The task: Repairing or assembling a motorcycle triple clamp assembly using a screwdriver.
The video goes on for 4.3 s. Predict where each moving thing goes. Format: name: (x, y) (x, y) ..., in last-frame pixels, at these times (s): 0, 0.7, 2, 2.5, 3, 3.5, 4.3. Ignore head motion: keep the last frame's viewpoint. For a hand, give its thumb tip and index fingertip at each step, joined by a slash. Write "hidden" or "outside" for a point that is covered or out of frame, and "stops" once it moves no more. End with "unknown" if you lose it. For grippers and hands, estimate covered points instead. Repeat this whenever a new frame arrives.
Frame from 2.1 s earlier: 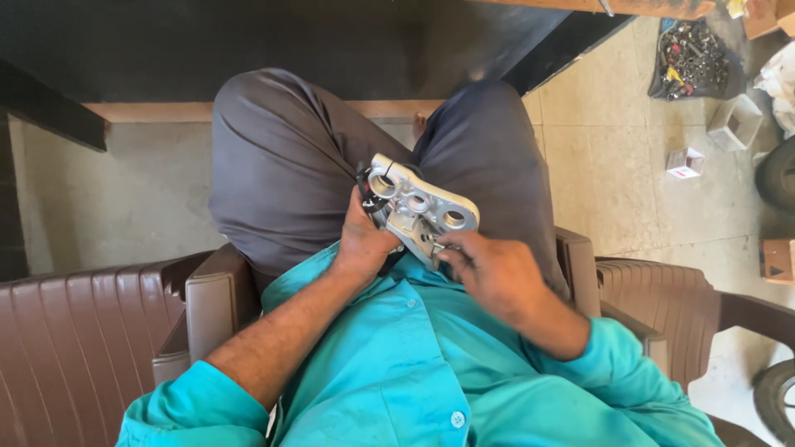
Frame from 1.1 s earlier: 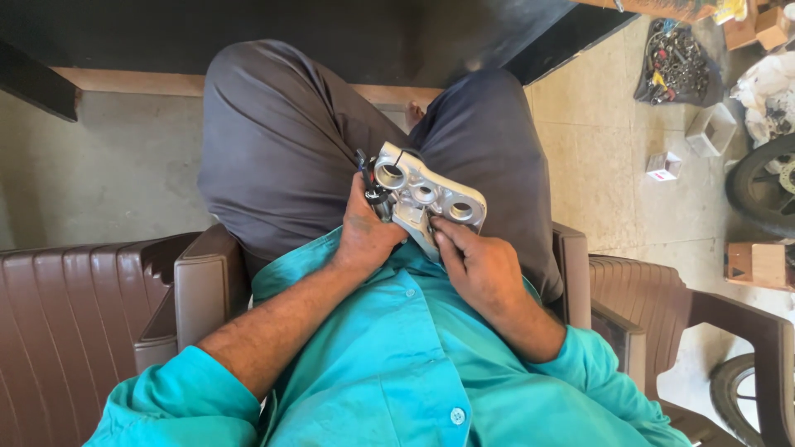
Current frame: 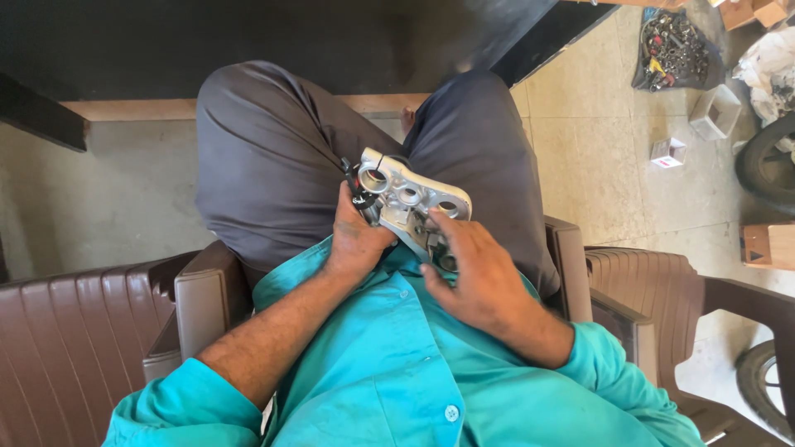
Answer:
left hand: (406, 217)/(377, 182) (414, 225)/(383, 186) (415, 228)/(380, 195) (411, 229)/(386, 184) (399, 216)/(388, 184) (395, 208)/(376, 165) (396, 211)/(377, 169)
right hand: (428, 266)/(435, 210) (435, 236)/(441, 181) (453, 230)/(434, 197) (449, 241)/(440, 207) (435, 241)/(427, 203) (433, 249)/(449, 214) (415, 255)/(423, 206)

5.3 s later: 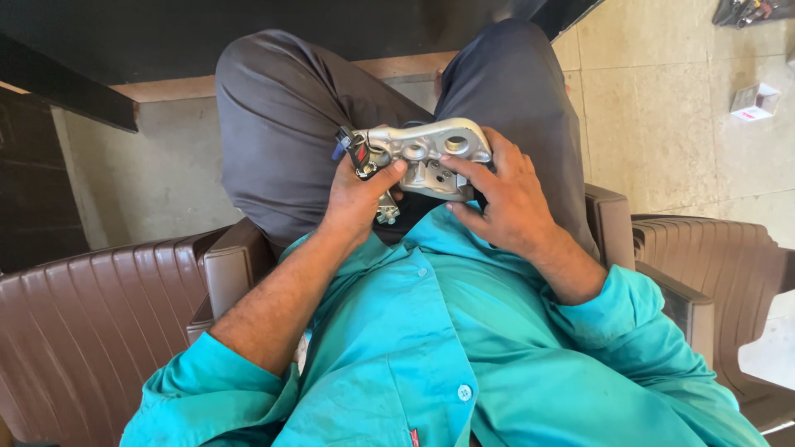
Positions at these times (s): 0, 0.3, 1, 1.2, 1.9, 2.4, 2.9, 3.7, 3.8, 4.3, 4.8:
silver motorcycle triple clamp with bracket: (426, 154) (423, 152) (425, 153) (424, 153) (425, 154) (423, 155) (425, 156) (384, 163) (387, 159) (440, 151) (442, 153)
right hand: (452, 209)/(446, 156) (450, 208)/(445, 156) (449, 206)/(446, 157) (450, 206)/(446, 159) (447, 208)/(453, 162) (444, 209)/(442, 167) (442, 210)/(435, 164) outside outside outside outside/(718, 220)

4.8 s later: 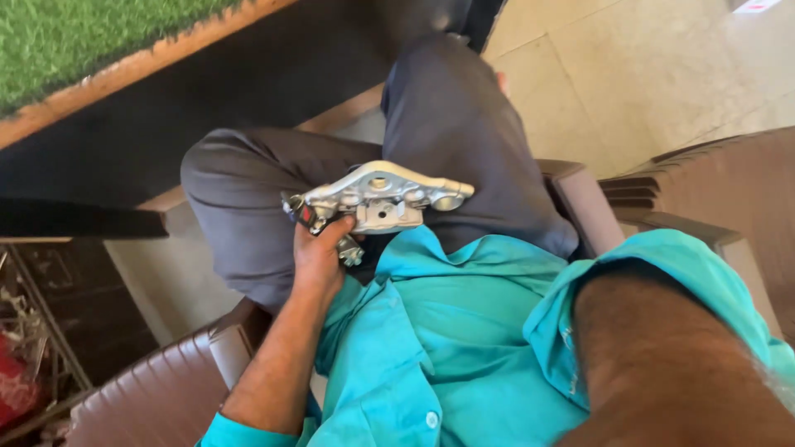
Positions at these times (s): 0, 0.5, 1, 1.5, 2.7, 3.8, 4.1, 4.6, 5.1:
left hand: (352, 221)/(338, 197) (343, 227)/(328, 203) (344, 231)/(329, 206) (341, 229)/(323, 205) (340, 223)/(332, 203) (347, 227)/(334, 210) (360, 223)/(346, 203) (357, 221)/(340, 199) (358, 223)/(337, 196)
right hand: (661, 269)/(546, 225) (511, 199)/(455, 198) (542, 207)/(461, 210) (542, 218)/(412, 233) (722, 76)/(697, 86) (741, 59)/(733, 68) (692, 42)/(681, 49) (423, 230)/(413, 199) (398, 252)/(385, 205)

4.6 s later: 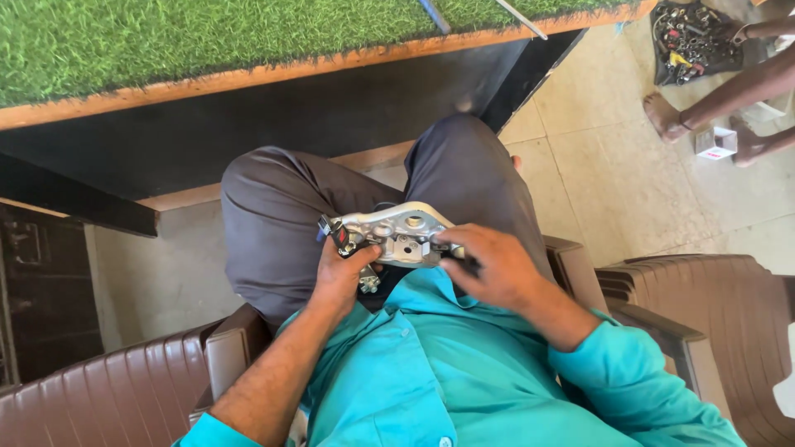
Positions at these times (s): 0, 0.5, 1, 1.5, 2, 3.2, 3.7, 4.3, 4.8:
right hand: (444, 264)/(442, 235) (416, 280)/(417, 235) (414, 286)/(413, 237) (422, 280)/(424, 231) (426, 280)/(429, 239) outside (548, 371)/(535, 358) (530, 157)/(530, 172) (531, 157)/(530, 172)

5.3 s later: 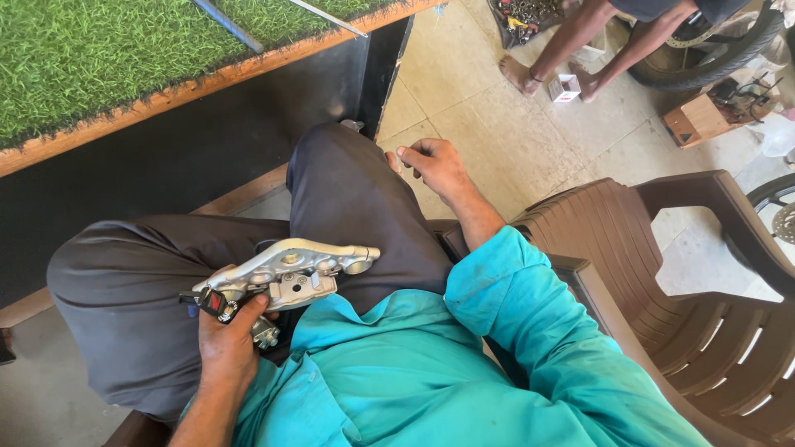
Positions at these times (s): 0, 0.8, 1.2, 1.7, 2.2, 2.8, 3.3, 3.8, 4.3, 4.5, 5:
silver motorcycle triple clamp with bracket: (293, 271) (302, 272) (306, 270) (302, 271) (283, 285) (286, 282) (292, 282) (298, 274) (306, 278) (306, 284) (292, 291)
ignition lock with keys and wire: (229, 313) (237, 316) (245, 312) (238, 315) (218, 328) (221, 324) (230, 335) (252, 321) (247, 346) (226, 370) (203, 419)
left hand: (262, 298)/(238, 269) (272, 301)/(244, 274) (276, 297)/(250, 270) (271, 299)/(244, 275) (254, 312)/(231, 283) (254, 308)/(233, 279) (260, 316)/(228, 294) (284, 301)/(263, 288) (264, 322)/(264, 303) (235, 354)/(228, 335) (304, 347)/(277, 296)
right hand: (401, 150)/(404, 163) (502, 112)/(503, 127) (529, 104)/(523, 106) (367, 199)/(366, 185) (610, 48)/(567, 31) (599, 51)/(578, 16) (412, 202)/(373, 169) (323, 314)/(300, 283) (330, 304)/(312, 283) (336, 308)/(320, 292) (336, 309)/(320, 294)

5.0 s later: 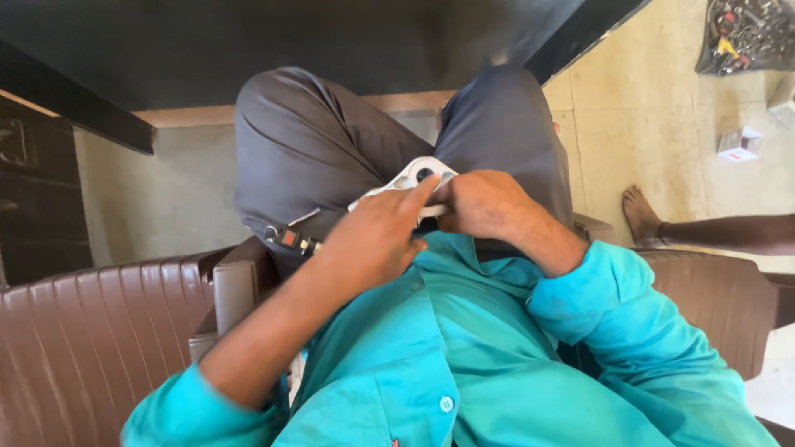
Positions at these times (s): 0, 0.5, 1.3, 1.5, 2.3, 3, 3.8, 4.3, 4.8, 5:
silver motorcycle triple clamp with bracket: (422, 189) (415, 190) (422, 211) (424, 207) (425, 201) (420, 202) (422, 200) (429, 206) stops
left hand: (416, 242)/(422, 183) (410, 221)/(427, 180) (412, 224)/(414, 217) (419, 220)/(414, 211) (408, 212)/(417, 202) (407, 215)/(414, 202) (407, 213)/(414, 204) (417, 220)/(419, 205) stops
right hand: (446, 227)/(434, 207) (445, 224)/(437, 195) (530, 252)/(509, 226) (519, 252)/(504, 236) (434, 229)/(435, 222) (423, 228)/(431, 216) (423, 226)/(428, 211) (500, 210)/(503, 193) (519, 215)/(521, 199) (470, 232)/(465, 220)

